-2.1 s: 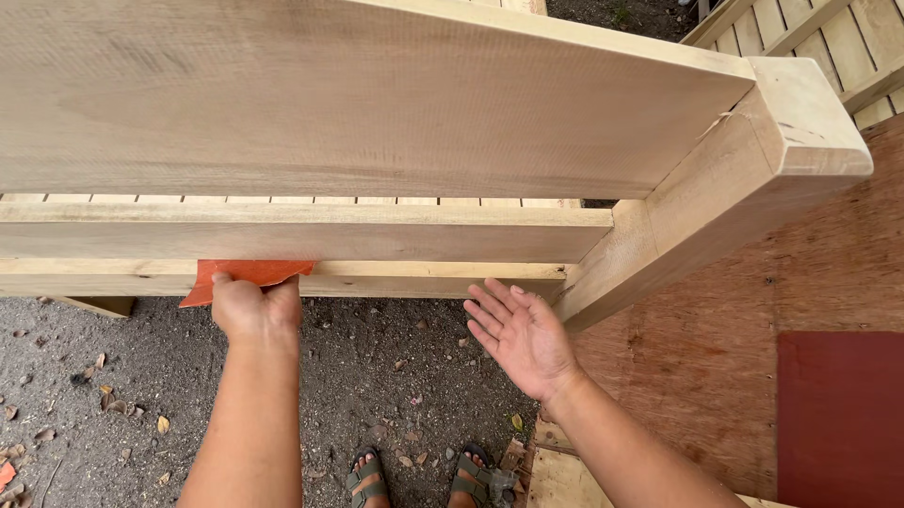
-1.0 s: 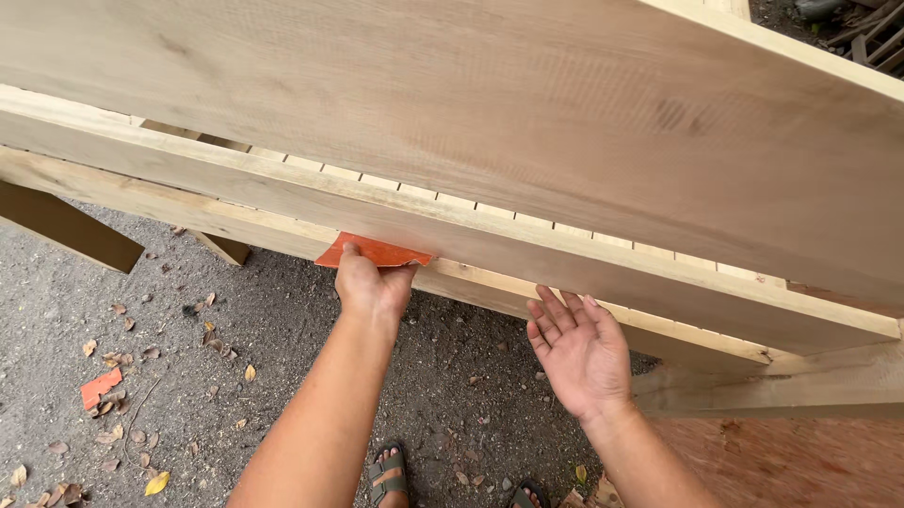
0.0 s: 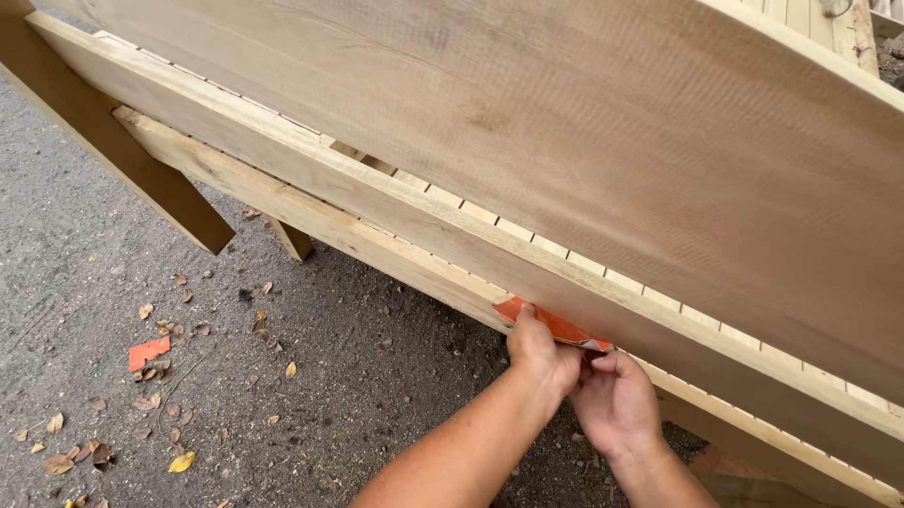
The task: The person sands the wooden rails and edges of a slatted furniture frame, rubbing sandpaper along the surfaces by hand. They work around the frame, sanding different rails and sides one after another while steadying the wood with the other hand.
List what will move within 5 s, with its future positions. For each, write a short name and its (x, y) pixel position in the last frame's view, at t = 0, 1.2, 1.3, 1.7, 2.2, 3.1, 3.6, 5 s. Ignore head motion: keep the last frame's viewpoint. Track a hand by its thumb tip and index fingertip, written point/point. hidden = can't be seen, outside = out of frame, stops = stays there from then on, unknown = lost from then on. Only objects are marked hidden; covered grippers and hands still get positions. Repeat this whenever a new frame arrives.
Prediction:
orange sandpaper sheet with white printed backing: (554, 326) (154, 150) (176, 162) (310, 216) (605, 358) (366, 253) (512, 324) (750, 454)
left hand: (527, 312)/(555, 298) (129, 132)/(134, 117) (156, 150)/(171, 139) (282, 203)/(301, 193) (575, 334)/(601, 321) (389, 275)/(375, 238) (550, 371)/(567, 333) (769, 487)/(824, 468)
right hand: (598, 358)/(587, 336) (314, 230)/(318, 223) (336, 240)/(337, 232) (409, 291)/(406, 273) (696, 415)/(693, 379) (608, 444)/(618, 417) (656, 502)/(664, 481) outside

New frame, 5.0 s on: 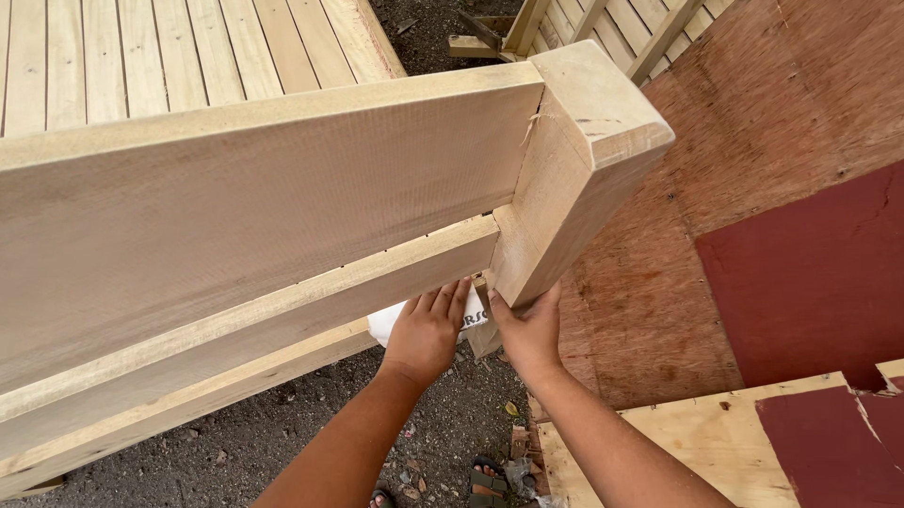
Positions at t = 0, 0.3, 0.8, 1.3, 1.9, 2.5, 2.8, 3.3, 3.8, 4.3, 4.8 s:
orange sandpaper sheet with white printed backing: (417, 313) (416, 317) (427, 304) (280, 355) (309, 343) (446, 286) (447, 282) (427, 291) (241, 376) (364, 327) (476, 283)
left hand: (448, 320)/(461, 275) (455, 315)/(472, 272) (456, 311)/(466, 266) (314, 365)/(302, 323) (333, 363)/(307, 324) (456, 300)/(445, 279) (428, 302)/(422, 292) (452, 289)/(450, 281) (231, 386)/(229, 359) (353, 337)/(354, 317) (473, 291)/(471, 275)
right hand: (494, 293)/(536, 264) (494, 298)/(542, 266) (493, 294)/(539, 259) (494, 306)/(534, 276) (458, 394)/(457, 374) (462, 366)/(470, 318) (468, 325)/(461, 276) (479, 299)/(464, 255) (316, 420)/(289, 358) (419, 376)/(446, 309) (469, 377)/(489, 312)

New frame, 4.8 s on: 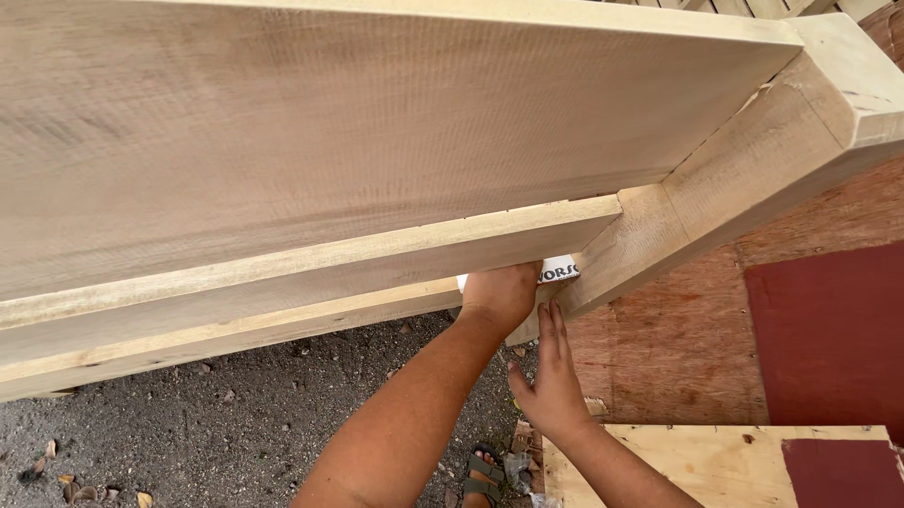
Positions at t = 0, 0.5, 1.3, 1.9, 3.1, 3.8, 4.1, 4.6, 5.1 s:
orange sandpaper sheet with white printed backing: (534, 272) (323, 314) (445, 278) (281, 310) outside (100, 355) (231, 330) (497, 277) (261, 322)
left hand: (530, 280)/(530, 263) (306, 324)/(309, 298) (448, 289)/(444, 271) (278, 325)/(285, 298) outside (168, 348)/(160, 317) (284, 333)/(276, 299) (538, 281)/(544, 243) (301, 326)/(317, 285)
right hand: (513, 365)/(545, 304) (408, 369)/(434, 296) (446, 346)/(487, 281) (335, 366)/(354, 290) (364, 391)/(382, 323) (429, 395)/(456, 329) (469, 389)/(497, 323) (531, 380)/(560, 318) (429, 375)/(445, 307)

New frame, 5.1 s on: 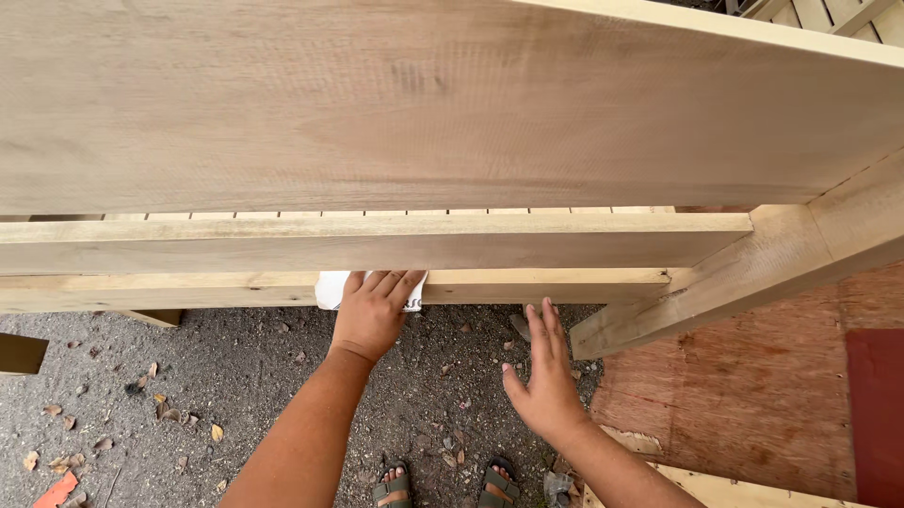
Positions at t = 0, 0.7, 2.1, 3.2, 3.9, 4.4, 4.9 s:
orange sandpaper sheet with white printed backing: (367, 288) (373, 289) (374, 292) (488, 295) (567, 299) (372, 303) (502, 298)
left hand: (398, 298)/(420, 264) (416, 311)/(419, 276) (375, 312)/(389, 275) (486, 299)/(476, 285) (630, 294)/(619, 276) (374, 299)/(366, 274) (500, 298)/(486, 280)
right hand: (506, 366)/(532, 305) (429, 341)/(456, 275) (393, 295)/(377, 302) (500, 305)/(481, 313) (613, 311)/(602, 305) (396, 318)/(386, 325) (526, 308)/(509, 315)

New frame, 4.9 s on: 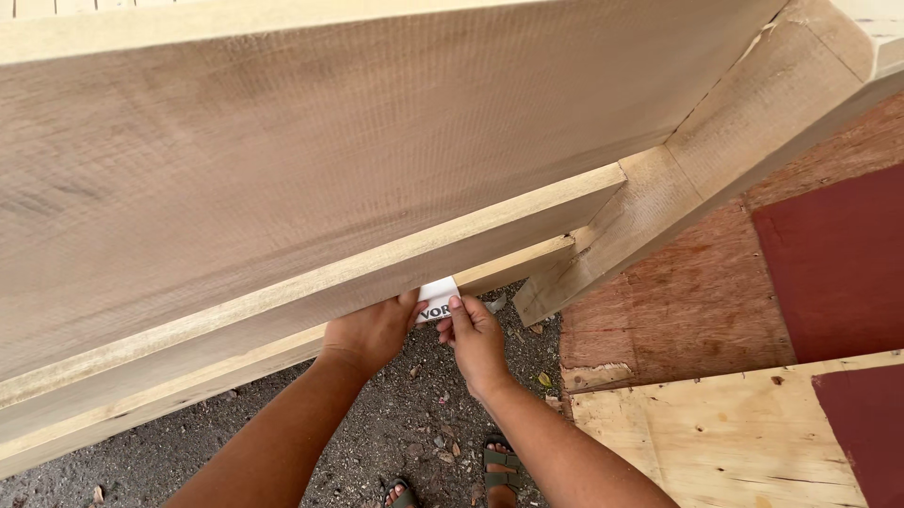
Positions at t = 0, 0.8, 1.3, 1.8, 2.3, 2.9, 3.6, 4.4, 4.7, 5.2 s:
orange sandpaper sheet with white printed backing: (425, 302) (525, 257) (482, 267) (369, 301) (51, 422) (48, 417) (85, 399) outside outside outside
left hand: (420, 305)/(402, 290) (529, 279)/(549, 227) (509, 275)/(529, 229) (403, 305)/(409, 266) (115, 414)/(100, 382) (66, 452)/(42, 404) (55, 428)/(56, 409) outside outside outside
right hand: (453, 301)/(439, 314) (568, 271)/(557, 275) (558, 304)/(555, 302) (448, 308)/(444, 301) (237, 390)/(234, 382) (106, 442)/(88, 409) (156, 433)/(128, 378) (58, 473)/(37, 408) (30, 480)/(5, 415) (22, 486)/(1, 412)

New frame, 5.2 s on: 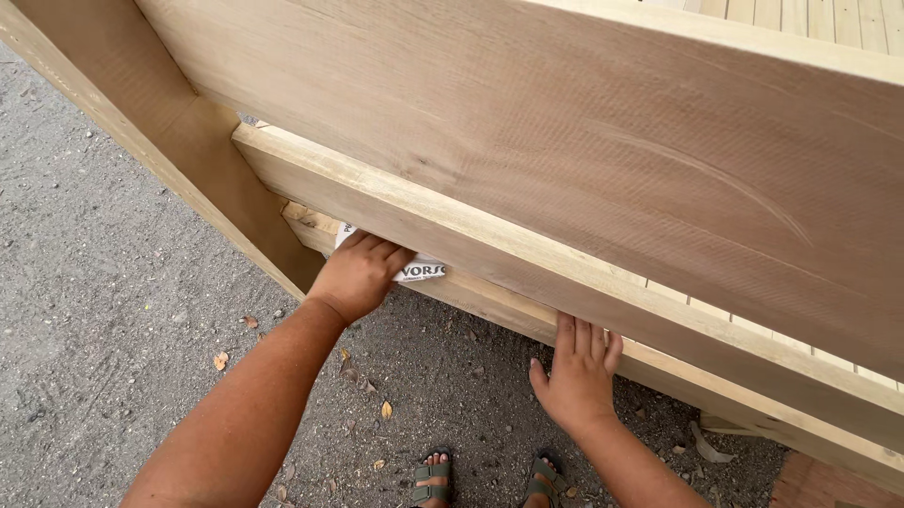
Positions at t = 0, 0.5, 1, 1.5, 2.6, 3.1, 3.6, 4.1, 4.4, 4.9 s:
orange sandpaper sheet with white printed backing: (393, 257) (517, 312) (473, 291) (454, 283) (379, 265) (337, 252) (401, 264) (383, 262) (316, 240) (350, 243)
left hand: (393, 271)/(412, 250) (510, 320)/(536, 299) (467, 301)/(484, 281) (452, 303)/(464, 279) (419, 301)/(395, 267) (375, 251)/(346, 229) (430, 266)/(384, 247) (394, 261)/(359, 228) (350, 232)/(321, 210) (373, 246)/(339, 222)
right hand: (534, 362)/(567, 307) (540, 347)/(589, 307) (532, 338)/(582, 303) (533, 338)/(584, 300) (518, 347)/(519, 295) (494, 346)/(493, 288) (496, 345)/(494, 285) (495, 344)/(496, 284) (496, 347)/(494, 283) (499, 351)/(495, 285)

